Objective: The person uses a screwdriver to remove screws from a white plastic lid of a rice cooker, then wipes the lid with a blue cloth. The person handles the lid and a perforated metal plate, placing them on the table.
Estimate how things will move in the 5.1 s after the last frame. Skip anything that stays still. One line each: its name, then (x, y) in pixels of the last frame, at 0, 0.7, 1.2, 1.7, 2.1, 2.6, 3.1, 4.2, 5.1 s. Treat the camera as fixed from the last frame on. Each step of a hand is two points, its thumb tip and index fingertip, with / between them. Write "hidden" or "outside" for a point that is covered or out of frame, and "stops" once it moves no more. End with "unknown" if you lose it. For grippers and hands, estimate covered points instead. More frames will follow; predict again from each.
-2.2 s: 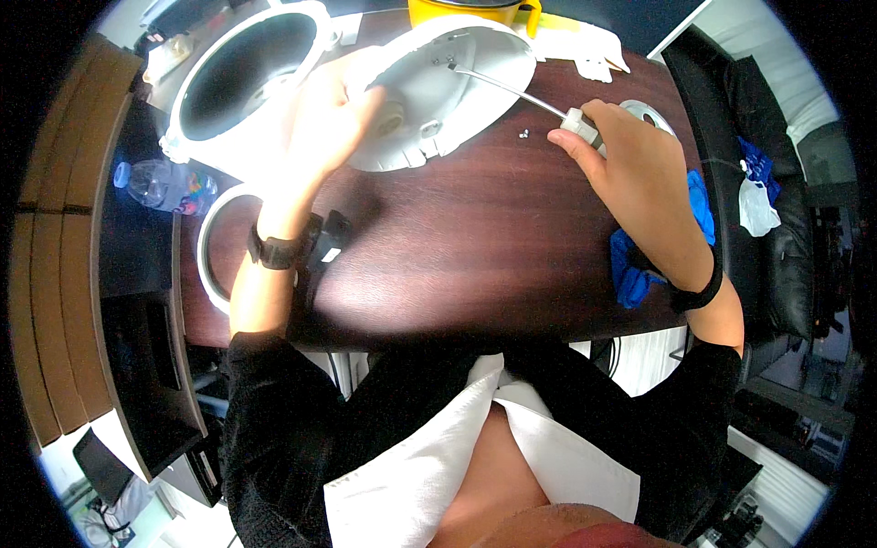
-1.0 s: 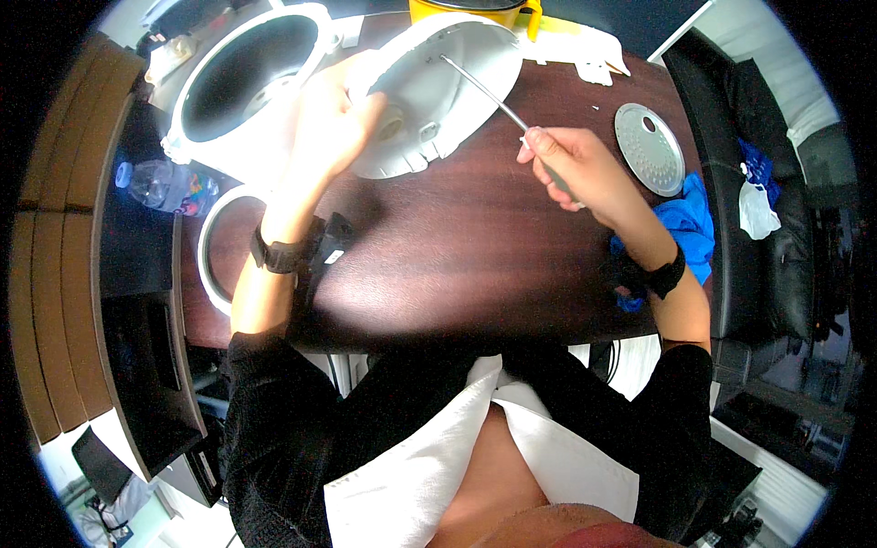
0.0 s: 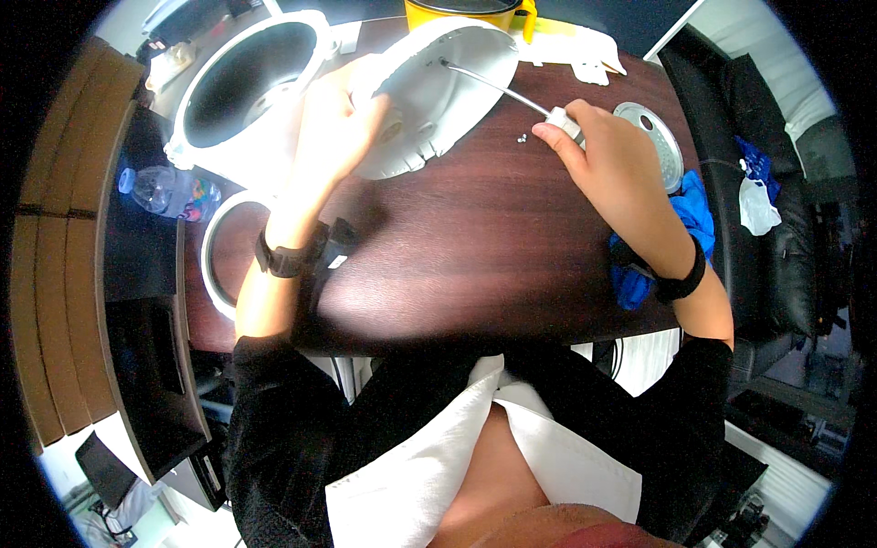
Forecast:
screwdriver with grey and white handle: (551, 116) (524, 128) (513, 139) (535, 119) (541, 119) (541, 127) (522, 144) (554, 119) (533, 128)
right hand: (539, 129)/(575, 132) (528, 118)/(532, 165) (519, 131)/(513, 175) (523, 129)/(555, 142) (528, 131)/(560, 141) (528, 138)/(563, 150) (515, 152)/(528, 182) (568, 140)/(581, 120) (542, 144)/(546, 151)

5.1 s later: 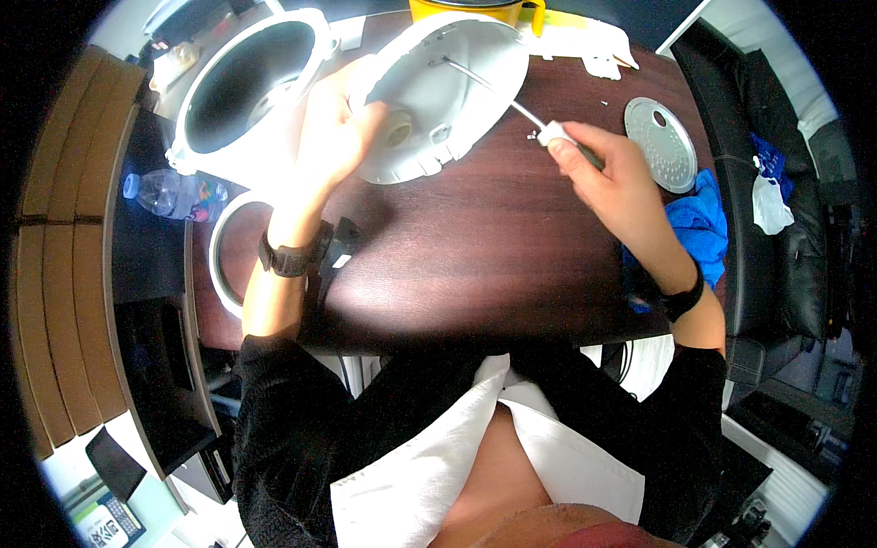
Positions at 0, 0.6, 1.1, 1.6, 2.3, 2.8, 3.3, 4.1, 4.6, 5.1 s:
screwdriver with grey and white handle: (543, 127) (566, 131) (553, 121) (560, 123) (558, 127) (527, 154) (553, 129) (556, 119) stops
right hand: (553, 145)/(556, 152) (574, 154)/(584, 137) (564, 144)/(573, 126) (570, 146)/(582, 124) (564, 144)/(573, 126) (544, 156)/(517, 180) (561, 149)/(570, 135) (566, 142)/(578, 125) stops

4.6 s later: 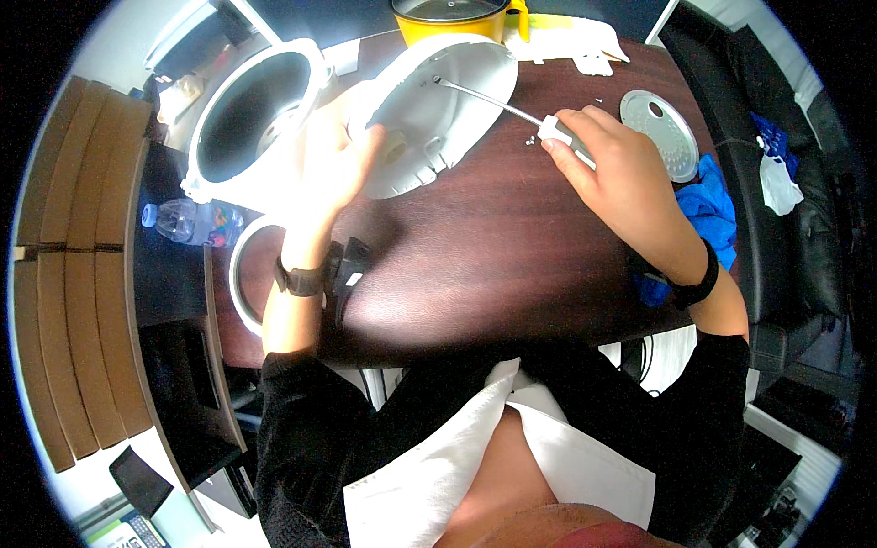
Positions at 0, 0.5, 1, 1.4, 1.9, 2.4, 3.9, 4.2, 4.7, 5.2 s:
white plastic rice cooker lid: (430, 115) (425, 113) (422, 114) (421, 112) (418, 109) stops
screwdriver with grey and white handle: (543, 125) (541, 123) (540, 120) (505, 157) (539, 136) (526, 122) (509, 132) (538, 113) (531, 84) (539, 93)
left hand: (377, 126)/(385, 92) (372, 126)/(383, 93) (371, 131)/(385, 95) (366, 131)/(378, 96) (356, 126)/(356, 89) (358, 129)/(357, 88) (357, 126)/(359, 86) (354, 125)/(356, 87) (355, 127)/(354, 89) (353, 130)/(347, 90)
right hand: (552, 144)/(564, 129) (551, 143)/(562, 125) (544, 130)/(557, 127) (517, 158)/(497, 184) (544, 148)/(552, 148) (536, 135)/(546, 129) (521, 129)/(508, 158) (541, 120)/(546, 123) (540, 97)/(546, 84) (550, 103)/(556, 86)

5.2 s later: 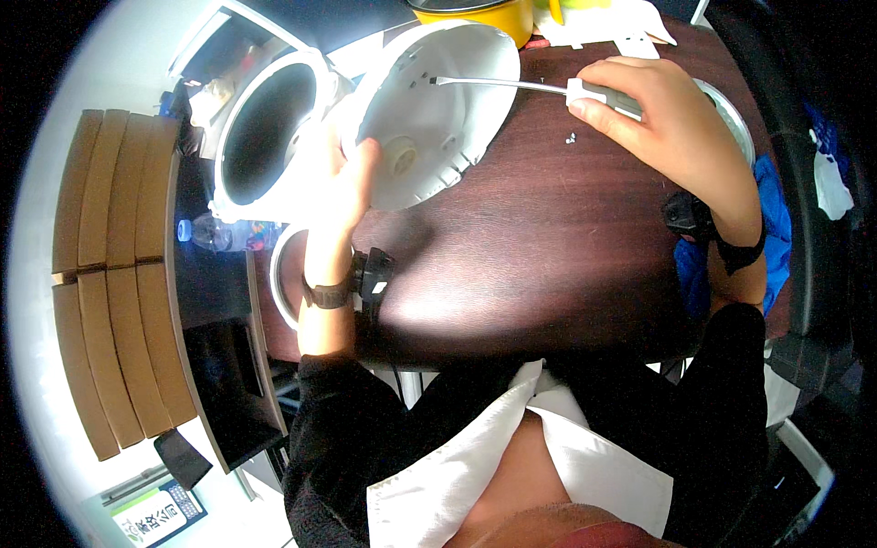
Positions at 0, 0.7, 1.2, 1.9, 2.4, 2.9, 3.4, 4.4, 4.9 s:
white plastic rice cooker lid: (432, 115) (431, 115) (431, 116) (432, 118) (430, 118) (427, 116) (430, 115) (512, 197) (494, 224)
screwdriver with grey and white handle: (567, 92) (561, 89) (561, 88) (566, 92) (563, 92) (555, 96) (572, 86) (618, 72) (619, 83)
left hand: (368, 144)/(358, 100) (368, 143)/(362, 102) (369, 142)/(367, 101) (382, 149)/(387, 109) (378, 148)/(386, 108) (376, 145)/(377, 106) (366, 140)/(358, 100) (463, 240)/(488, 189) (459, 284)/(495, 239)
right hand: (579, 106)/(587, 83) (570, 101)/(585, 81) (571, 104)/(586, 82) (577, 106)/(592, 90) (566, 101)/(580, 97) (559, 104)/(569, 111) (580, 91)/(604, 107) (622, 73)/(640, 79) (623, 87)/(647, 90)

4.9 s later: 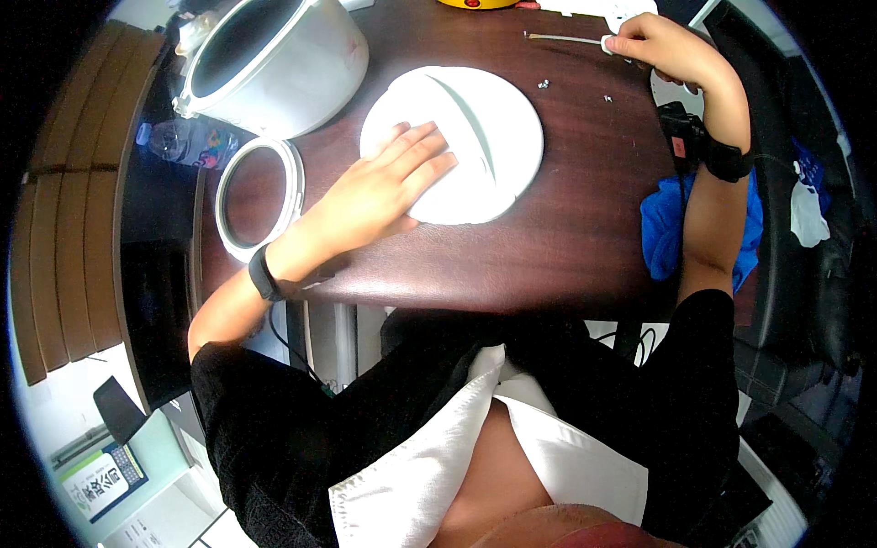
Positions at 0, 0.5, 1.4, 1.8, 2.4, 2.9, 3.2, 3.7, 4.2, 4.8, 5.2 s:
white plastic rice cooker lid: (452, 144) (466, 141) (454, 144) (445, 141) (439, 129) (447, 73) (444, 65) stops
screwdriver with grey and white handle: (602, 42) (596, 32) (587, 39) (620, 38) (687, 35) (703, 40) (709, 43) (641, 36) (574, 41) (564, 50) (564, 50)
left hand: (407, 208)/(452, 158) (490, 177)/(491, 139) (481, 175)/(467, 161) (489, 152)/(462, 146) (484, 120)/(451, 128) (467, 36)/(447, 53) (465, 33)/(444, 42) (332, 75)/(329, 70) (268, 205)/(268, 194) (283, 188)/(279, 174) (311, 178)/(301, 165)
right hand: (605, 45)/(629, 55) (598, 33)/(619, 43) (586, 44)/(610, 64) (618, 40)/(640, 58) (690, 43)/(698, 59) (695, 42)/(700, 61) (704, 48)/(709, 66) (642, 41)/(658, 59) (568, 53)/(590, 59) (676, 66)/(693, 73) (723, 130)/(731, 135)

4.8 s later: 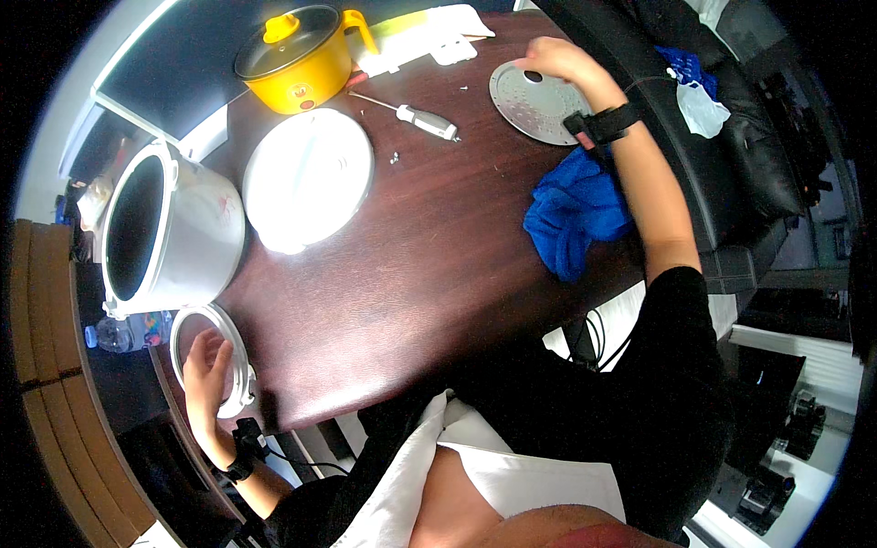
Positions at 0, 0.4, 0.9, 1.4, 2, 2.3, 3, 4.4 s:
white plastic ring: (212, 359) (214, 353) (220, 368) (262, 374) (310, 385) (311, 371) (313, 363) (311, 336)
perforated round metal plate: (543, 103) (557, 104) (542, 89) (526, 114) (319, 360) (319, 367) (321, 354) (318, 343)
left hand: (225, 344)/(217, 331) (243, 327)/(230, 316) (264, 360)/(249, 345) (318, 377)/(305, 354) (314, 395)/(308, 379) (277, 390)/(257, 371) (285, 377)/(261, 357) (261, 351)/(236, 324)
right hand: (513, 64)/(533, 61) (584, 95)/(594, 95) (597, 62)/(597, 67) (614, 80)/(603, 71) (386, 250)/(387, 250) (362, 273)/(369, 277) (362, 271)/(373, 272) (385, 280)/(400, 292)

